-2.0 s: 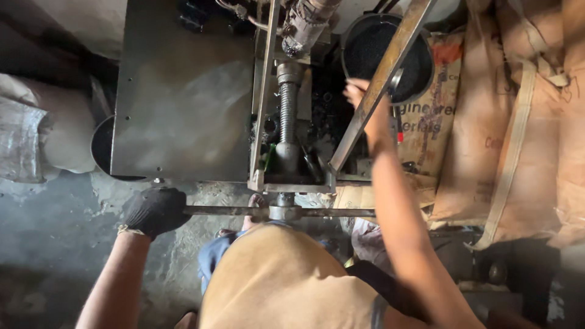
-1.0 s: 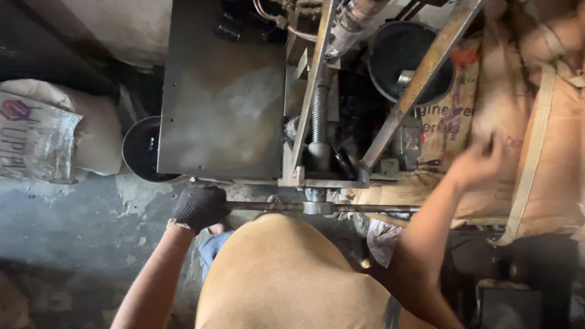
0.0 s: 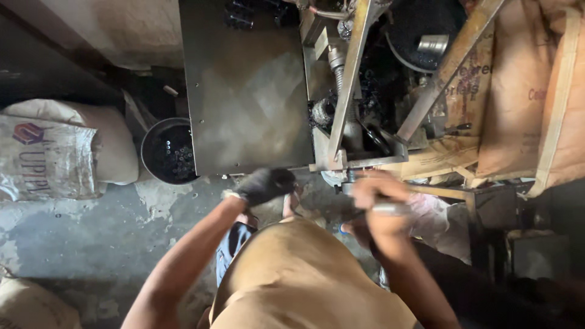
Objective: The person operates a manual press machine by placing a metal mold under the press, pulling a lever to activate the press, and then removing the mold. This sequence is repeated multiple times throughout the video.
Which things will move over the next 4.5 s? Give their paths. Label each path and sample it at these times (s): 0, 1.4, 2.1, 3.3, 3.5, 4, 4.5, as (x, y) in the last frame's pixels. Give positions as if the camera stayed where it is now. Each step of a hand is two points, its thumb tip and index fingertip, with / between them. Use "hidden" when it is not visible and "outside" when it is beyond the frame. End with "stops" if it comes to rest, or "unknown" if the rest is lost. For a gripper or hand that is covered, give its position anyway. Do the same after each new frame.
long steel screw handle bar: (352, 192) (407, 191) stops
thick metal mold half with pins: (323, 43) (323, 43) (316, 40) (269, 114) (283, 112) (273, 121) (269, 127)
square mold plate with round cores: hidden hidden hidden (275, 124) (290, 124) (273, 127) (273, 127)
left hand: (290, 189)/(292, 179) (308, 113)/(304, 101) (312, 41)/(298, 27) (275, 103)/(268, 85) (293, 138)/(281, 82) (279, 144)/(290, 100) (277, 147)/(286, 103)
right hand: (395, 202)/(370, 203) (429, 73)/(437, 63) (361, 45)/(356, 53) (366, 133)/(368, 128) stops

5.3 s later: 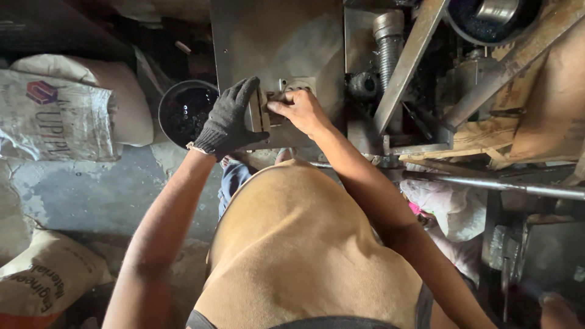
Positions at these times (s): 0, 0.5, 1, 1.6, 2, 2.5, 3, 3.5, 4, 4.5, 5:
long steel screw handle bar: (448, 180) (448, 180) (448, 180) (448, 180) (448, 180) (448, 180) (448, 180) (448, 180) (448, 180) (453, 177) (395, 177)
thick metal mold half with pins: (260, 110) (268, 105) (268, 106) (265, 102) (274, 103) (307, 66) (359, 10) (367, 11) (360, 12) outside outside
square mold plate with round cores: (298, 91) (298, 91) (298, 91) (298, 101) (286, 108) (312, 78) (363, 24) (367, 23) hidden hidden hidden
black molded plastic cap cluster: (275, 108) (310, 94) outside hidden hidden hidden hidden hidden hidden hidden hidden
left hand: (265, 136)/(254, 78) (274, 139)/(243, 76) (271, 141)/(247, 83) (269, 133)/(249, 83) (270, 136)/(264, 85) (313, 90)/(295, 68) (355, 38)/(342, 10) (354, 27)/(350, 17) (363, 28)/(356, 20) (300, 91)/(301, 76) (272, 126)/(270, 112)
right hand: (271, 106)/(272, 104) (335, 108)/(329, 105) (311, 61)/(315, 40) (308, 127)/(289, 81) (282, 128)/(287, 78) (418, 120)/(433, 104) (415, 121)/(421, 116) (413, 117)/(415, 113) (405, 123)/(409, 124) (481, 196)/(492, 188) (345, 177)/(338, 170)

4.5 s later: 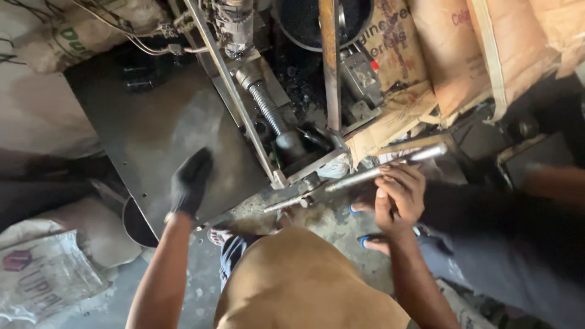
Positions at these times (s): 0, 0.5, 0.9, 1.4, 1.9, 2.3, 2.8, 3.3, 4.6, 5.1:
long steel screw handle bar: (355, 179) (348, 187) (353, 180) (358, 187) (334, 189) (314, 194) (308, 189) (305, 187) (311, 191) (315, 190)
left hand: (209, 165)/(206, 152) (198, 204)/(194, 192) (206, 206)/(205, 196) (286, 233)/(286, 220) (253, 236)/(246, 239) (244, 246)/(233, 247) (261, 217)/(257, 219) (263, 221)/(260, 221) (276, 222)/(266, 225) (275, 221)/(266, 227)
right hand: (369, 191)/(376, 179) (295, 212)/(288, 207) (370, 194)/(371, 194) (438, 122)/(447, 115) (414, 130)/(412, 132) (405, 124)/(393, 123) (402, 123)/(392, 124) (373, 71)/(372, 61) (362, 57)/(361, 56) (361, 55)/(360, 53)

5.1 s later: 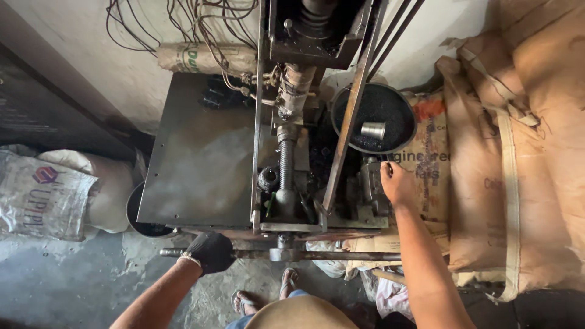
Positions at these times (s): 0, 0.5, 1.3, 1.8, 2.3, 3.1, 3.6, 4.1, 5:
long steel screw handle bar: (286, 255) (286, 254) (287, 253) (282, 253) (289, 244) (292, 243) (296, 251) (296, 258) (291, 248)
press switch lever: (387, 164) (386, 163) (389, 161) (393, 160) (399, 189) (399, 203) (390, 164) (390, 164) hidden
left hand: (232, 257)/(222, 257) (234, 256)/(223, 256) (234, 257)/(224, 255) (233, 254)/(225, 256) (236, 251)/(230, 250) (213, 248)/(203, 243) (209, 246)/(200, 244) (204, 251)/(199, 248) (211, 250)/(208, 248)
right hand: (383, 163)/(385, 162) (384, 163)/(385, 161) (388, 162)/(387, 159) (398, 158)/(396, 151) (398, 194)/(397, 193) (404, 205)/(402, 201) (403, 185)/(399, 178) (313, 110)/(314, 104) (435, 233)/(423, 235)

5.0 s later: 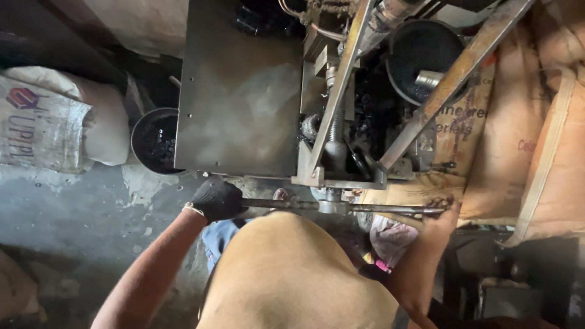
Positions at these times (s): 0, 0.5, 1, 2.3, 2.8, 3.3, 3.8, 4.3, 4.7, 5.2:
long steel screw handle bar: (324, 207) (362, 216) (304, 209) (378, 225) stops
thick metal mold half with pins: (325, 62) (325, 62) (325, 62) (325, 62) (322, 62) (261, 97) (236, 133) (263, 119) (256, 132) (234, 131)
square mold plate with round cores: hidden hidden hidden hidden hidden (265, 91) (244, 138) (272, 125) (254, 136) (254, 136)
left hand: (244, 209)/(237, 206) (259, 205)/(256, 203) (243, 173)/(247, 163) (306, 110)/(303, 94) (330, 57)/(310, 42) (256, 106)/(252, 76) (244, 153)/(228, 108) (268, 136)/(260, 94) (260, 156)/(275, 112) (241, 159)/(239, 107)
right hand: (463, 197)/(450, 198) (530, 218)/(504, 217) (254, 209)/(257, 207) (417, 88)/(411, 84) (353, 77)/(348, 80) (349, 147)/(350, 139) (347, 155)/(350, 153) (348, 153)/(351, 152) (350, 154)/(353, 153) (343, 160)/(346, 155)

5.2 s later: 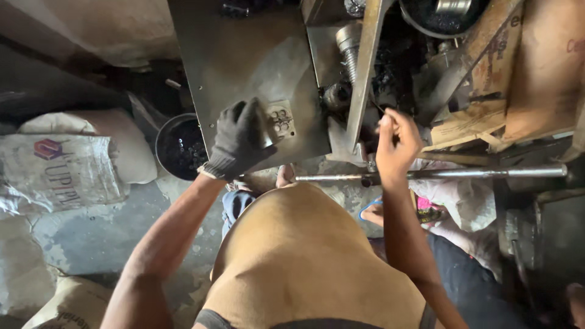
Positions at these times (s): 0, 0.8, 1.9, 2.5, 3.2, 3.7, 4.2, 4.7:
thick metal mold half with pins: (259, 126) (237, 140) (242, 144) (246, 124) (245, 147) (237, 147) (241, 143) (247, 145)
black molded plastic cap cluster: hidden (255, 135) (252, 140) hidden hidden (248, 139) (255, 139) (275, 7)
left hand: (274, 151)/(256, 100) (246, 164)/(229, 112) (254, 167)/(227, 116) (263, 142)/(236, 99) (256, 161)/(238, 121) (251, 164)/(227, 119) (254, 164)/(232, 118) (261, 171)/(222, 124)
right hand: (380, 121)/(383, 115) (259, 135)/(261, 133) unknown

